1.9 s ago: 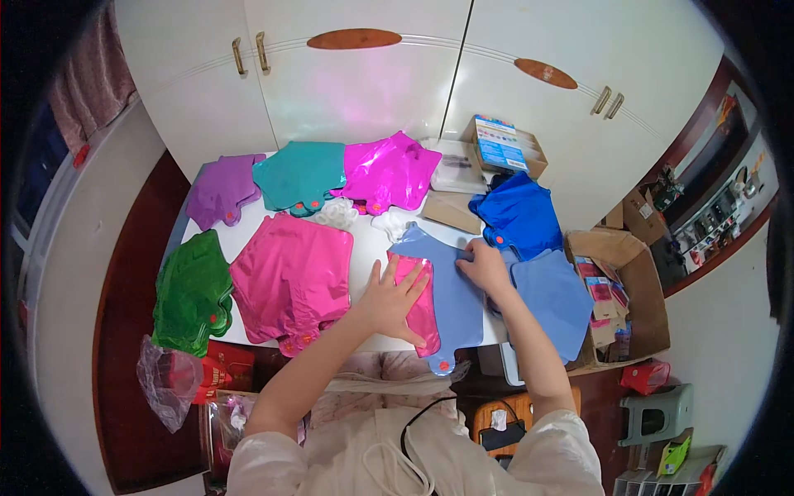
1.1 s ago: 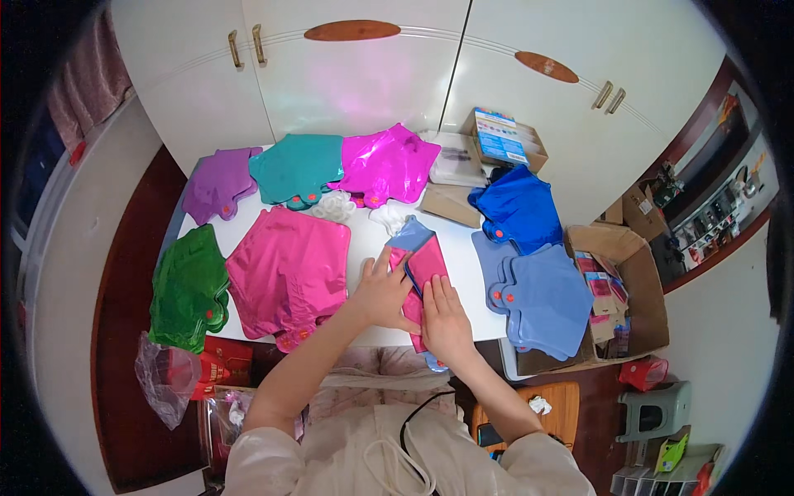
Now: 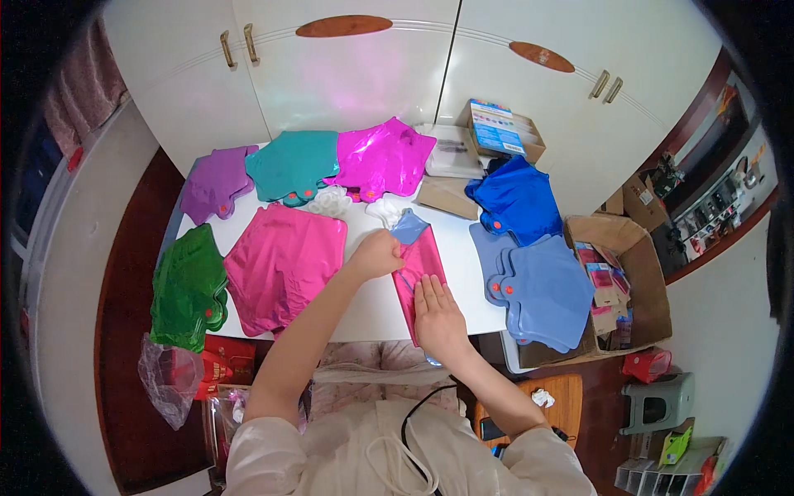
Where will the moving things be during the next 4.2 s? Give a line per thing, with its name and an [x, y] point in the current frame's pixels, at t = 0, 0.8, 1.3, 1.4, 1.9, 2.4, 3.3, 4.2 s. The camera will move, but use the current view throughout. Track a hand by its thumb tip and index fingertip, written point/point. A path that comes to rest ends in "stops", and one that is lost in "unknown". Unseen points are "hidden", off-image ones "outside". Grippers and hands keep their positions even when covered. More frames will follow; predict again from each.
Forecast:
left hand: [401, 264]/[392, 259] [396, 263]/[388, 261] [438, 297]/[443, 281] [437, 289]/[439, 272] [388, 257]/[385, 238] [397, 278]/[392, 246] [409, 310]/[410, 255] [411, 307]/[407, 253]
right hand: [422, 310]/[422, 283] [421, 314]/[420, 285] [419, 319]/[417, 298] [419, 318]/[418, 295] [418, 315]/[419, 285] [420, 315]/[419, 285] [423, 254]/[434, 233] [428, 258]/[431, 234]

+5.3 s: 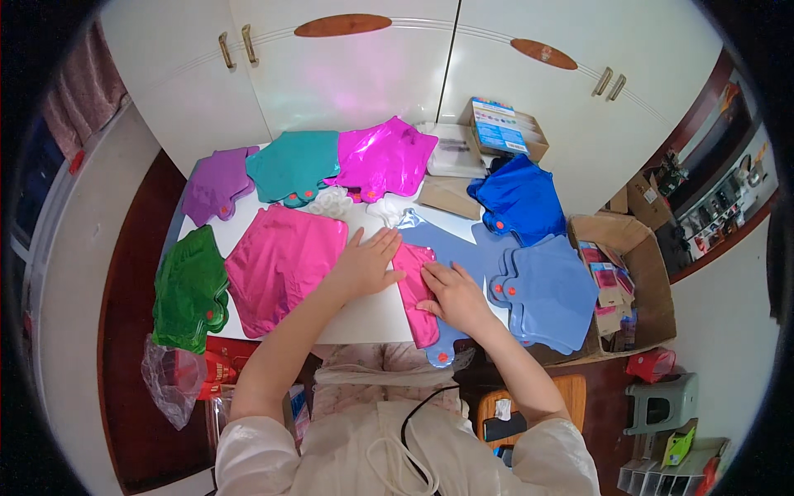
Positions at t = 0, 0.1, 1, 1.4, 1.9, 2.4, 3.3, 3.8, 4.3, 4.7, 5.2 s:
left hand: [401, 275]/[397, 236] [398, 266]/[396, 233] [418, 343]/[412, 279] [414, 301]/[407, 240] [420, 318]/[430, 261] unknown
right hand: [419, 305]/[426, 269] [419, 303]/[425, 267] [422, 328]/[426, 263] [425, 334]/[425, 265] [431, 253]/[442, 223] [462, 257]/[470, 238] [424, 306]/[426, 274] [424, 308]/[421, 277] [425, 310]/[419, 280] [420, 315]/[418, 291] [427, 318]/[421, 287]

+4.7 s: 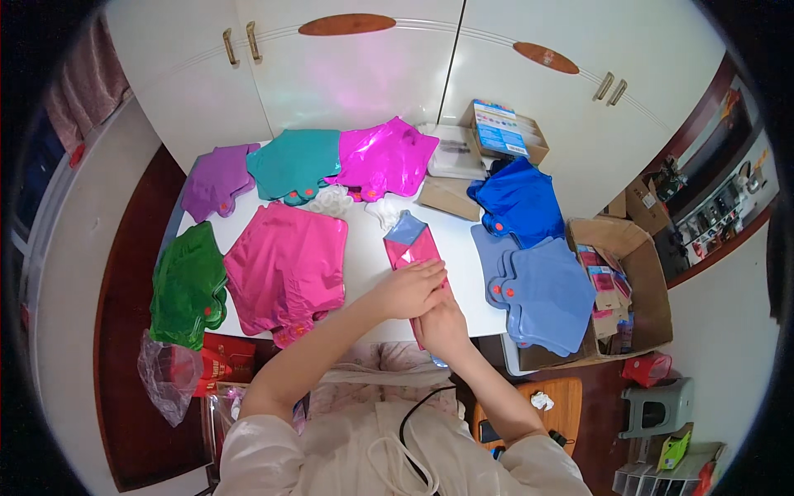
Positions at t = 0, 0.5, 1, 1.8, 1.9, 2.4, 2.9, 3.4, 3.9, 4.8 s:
left hand: [441, 293]/[444, 270] [422, 258]/[425, 231] [428, 262]/[441, 243] [429, 262]/[428, 234] [430, 262]/[428, 233] [428, 264]/[429, 232] [430, 263]/[428, 230] [425, 253]/[424, 224] [415, 255]/[389, 215] [411, 270]/[396, 264]
right hand: [418, 315]/[417, 291] [425, 318]/[419, 287] [429, 322]/[425, 291] [432, 323]/[423, 295] [435, 322]/[426, 301] [439, 265]/[453, 252] [459, 323]/[458, 282] [436, 309]/[434, 294] [436, 309]/[428, 288] [429, 297]/[420, 279]

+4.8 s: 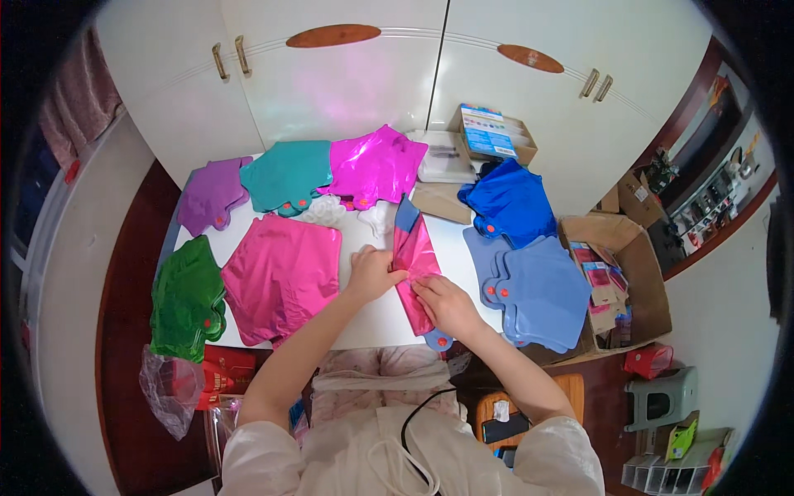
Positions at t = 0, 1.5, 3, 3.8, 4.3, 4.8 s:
bundle of pink and gray-blue foil balloons: [417, 273] [420, 277] [416, 274] [411, 270] [417, 282] [428, 296]
right hand: [424, 301]/[415, 284] [426, 295]/[435, 277] [425, 296]/[425, 272] [417, 293]/[417, 269] [419, 291]/[424, 267] [421, 307]/[423, 276]

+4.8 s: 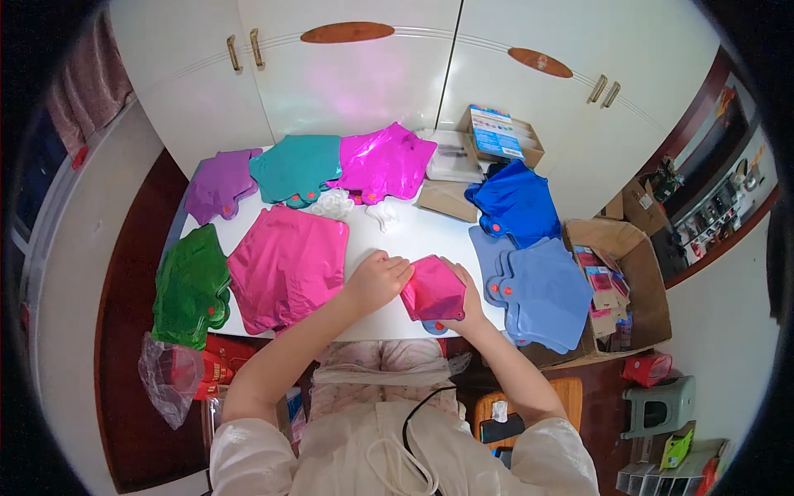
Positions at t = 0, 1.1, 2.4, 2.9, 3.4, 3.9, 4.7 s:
bundle of pink and gray-blue foil balloons: [433, 291] [427, 306] [418, 318] [418, 318] [424, 291] [428, 298] [433, 300]
left hand: [401, 279]/[408, 268] [394, 311]/[408, 272] [394, 319]/[392, 321] [394, 315]/[391, 318] [402, 278]/[397, 272] [399, 285]/[397, 285] [402, 293]/[403, 292]
right hand: [426, 303]/[429, 271] [443, 311]/[421, 276] [441, 311]/[437, 312] [440, 308]/[441, 318] [436, 274]/[445, 277] [441, 273]/[442, 266] [444, 272]/[437, 266]

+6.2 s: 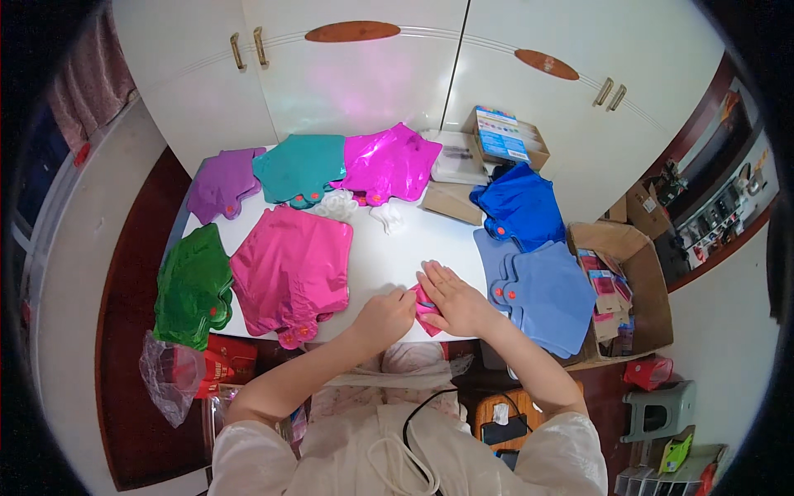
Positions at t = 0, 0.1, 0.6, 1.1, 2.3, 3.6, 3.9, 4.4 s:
left hand: [406, 312]/[405, 309] [403, 314]/[402, 311] [445, 220]/[449, 209] [445, 216]/[443, 212] [445, 209]/[447, 207] [445, 235]/[458, 226] stops
right hand: [423, 314]/[422, 273] [422, 319]/[420, 279] [421, 319]/[408, 296] stops

